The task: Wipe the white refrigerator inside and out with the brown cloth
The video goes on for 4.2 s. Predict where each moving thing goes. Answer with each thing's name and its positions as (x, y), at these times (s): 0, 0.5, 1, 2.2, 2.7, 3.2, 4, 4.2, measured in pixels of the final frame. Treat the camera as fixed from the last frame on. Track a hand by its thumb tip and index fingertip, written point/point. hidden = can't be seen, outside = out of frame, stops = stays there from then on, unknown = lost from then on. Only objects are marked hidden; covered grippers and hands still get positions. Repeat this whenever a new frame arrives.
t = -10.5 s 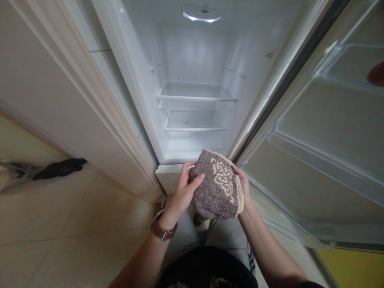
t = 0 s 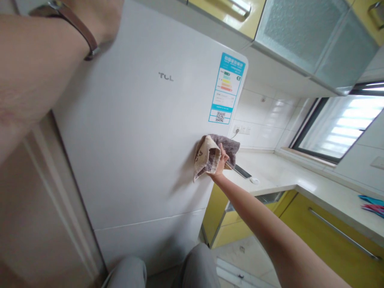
brown and beige patterned cloth: (215, 157) (201, 202) (188, 199) (200, 75) (197, 92) (195, 107) (195, 120) (194, 122)
right hand: (207, 158)/(205, 148) (197, 205)/(193, 198) (192, 200)/(184, 205) (192, 85)/(192, 63) (190, 101)/(193, 83) (189, 115)/(191, 97) (190, 126)/(190, 111) (189, 129)/(190, 113)

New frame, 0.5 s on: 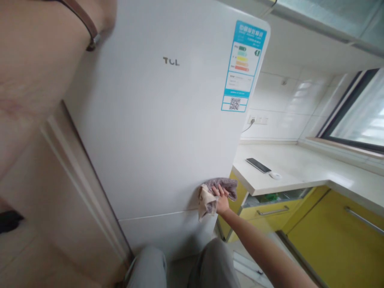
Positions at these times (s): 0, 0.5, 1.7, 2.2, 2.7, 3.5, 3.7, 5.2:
brown and beige patterned cloth: (215, 196) (202, 193) (210, 52) (207, 75) (207, 93) (206, 108) (206, 111) (204, 137)
right hand: (211, 199)/(207, 192) (206, 194)/(198, 199) (202, 66)/(201, 39) (200, 86)/(203, 65) (200, 103)/(201, 82) (201, 116)/(201, 98) (201, 119)/(200, 101) (201, 143)/(197, 131)

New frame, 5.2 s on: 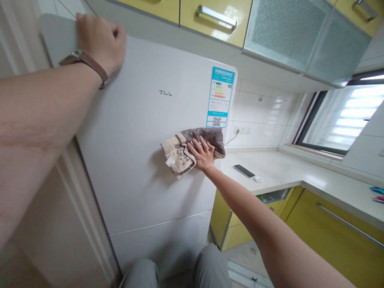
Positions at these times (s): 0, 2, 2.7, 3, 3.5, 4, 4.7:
brown and beige patterned cloth: (193, 150) (173, 201) (186, 68) (179, 79) (175, 119) (172, 128) (172, 147)
left hand: (121, 31)/(119, 35) (122, 32)/(109, 60) (126, 30)/(129, 47) (127, 35)/(128, 46) (128, 33)/(130, 46) (127, 33)/(124, 41) (126, 34)/(124, 42)
right hand: (190, 155)/(187, 144) (176, 201)/(168, 207) (176, 84)/(177, 61) (172, 98)/(167, 72) (171, 129)/(161, 113) (168, 144)/(160, 128) (169, 159)/(160, 146)

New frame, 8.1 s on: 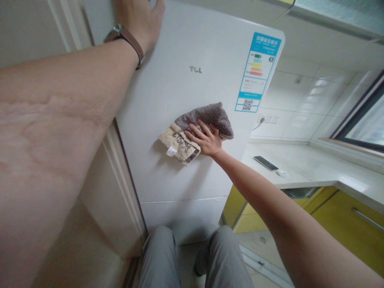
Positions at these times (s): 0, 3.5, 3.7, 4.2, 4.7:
brown and beige patterned cloth: hidden (137, 96) (137, 110) (132, 152) (156, 199)
left hand: outside/(154, 0) (170, 20)/(154, 5) (167, 16)/(154, 4) (157, 5)/outside (158, 9)/outside

